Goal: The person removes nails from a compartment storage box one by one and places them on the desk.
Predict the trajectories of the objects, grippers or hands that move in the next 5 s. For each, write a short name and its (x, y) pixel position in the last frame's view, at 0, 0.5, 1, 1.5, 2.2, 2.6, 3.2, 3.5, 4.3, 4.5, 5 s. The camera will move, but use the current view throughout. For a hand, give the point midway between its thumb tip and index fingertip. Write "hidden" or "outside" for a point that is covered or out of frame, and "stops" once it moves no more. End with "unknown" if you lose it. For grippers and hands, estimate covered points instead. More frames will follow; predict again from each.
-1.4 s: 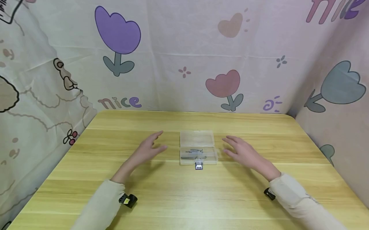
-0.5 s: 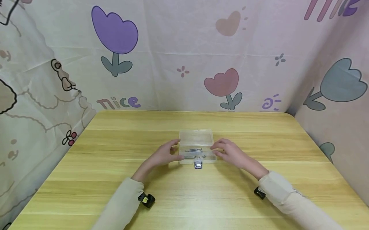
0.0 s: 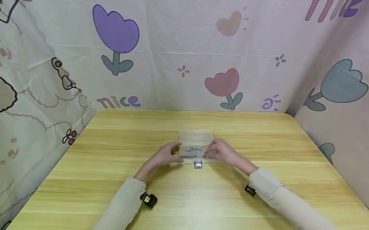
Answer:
short silver nail: (204, 156) (204, 156) (203, 156) (203, 156) (204, 157) (204, 156) (204, 153) (206, 148) (215, 142) (216, 142) (221, 140)
right hand: (202, 158) (201, 159) (201, 159) (200, 159) (201, 160) (201, 160) (201, 156) (203, 151) (212, 143) (214, 143) (219, 141)

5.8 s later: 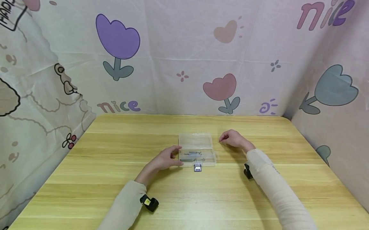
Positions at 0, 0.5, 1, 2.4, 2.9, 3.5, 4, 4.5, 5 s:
right hand: (218, 143) (217, 143) (217, 143) (210, 152) (205, 160) (201, 162) stops

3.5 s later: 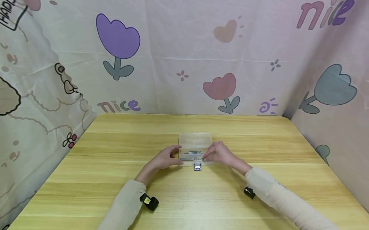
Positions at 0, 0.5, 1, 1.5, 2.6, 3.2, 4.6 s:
short silver nail: (203, 159) (202, 159) (202, 159) (203, 159) (204, 156) (209, 144) (220, 144)
right hand: (200, 161) (199, 161) (199, 162) (199, 162) (202, 159) (208, 148) (218, 145)

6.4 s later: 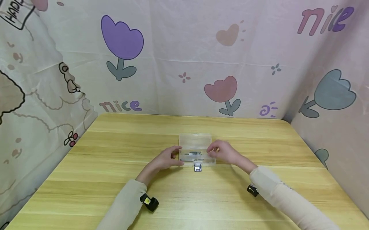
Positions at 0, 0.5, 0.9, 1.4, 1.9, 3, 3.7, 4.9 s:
short silver nail: (201, 160) (201, 160) (201, 160) (202, 160) (203, 160) (204, 156) (214, 143) (221, 150)
right hand: (206, 154) (200, 162) (199, 163) (200, 163) (200, 163) (201, 160) (212, 145) (219, 151)

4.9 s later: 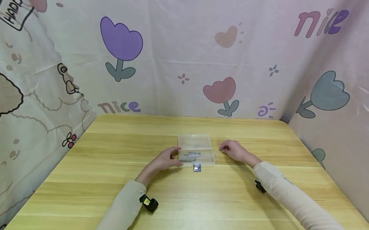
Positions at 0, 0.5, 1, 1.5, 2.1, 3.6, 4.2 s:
right hand: (218, 151) (218, 151) (217, 151) (218, 150) (215, 147) (194, 155) (193, 156)

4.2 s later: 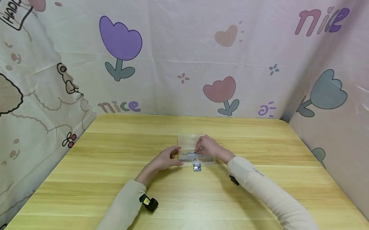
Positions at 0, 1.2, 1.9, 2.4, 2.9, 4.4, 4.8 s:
medium silver nail: (194, 152) (195, 151) (202, 141) (213, 137) (222, 138) (227, 144) (227, 144)
right hand: (193, 155) (194, 155) (200, 142) (212, 139) (221, 139) (227, 145) (228, 145)

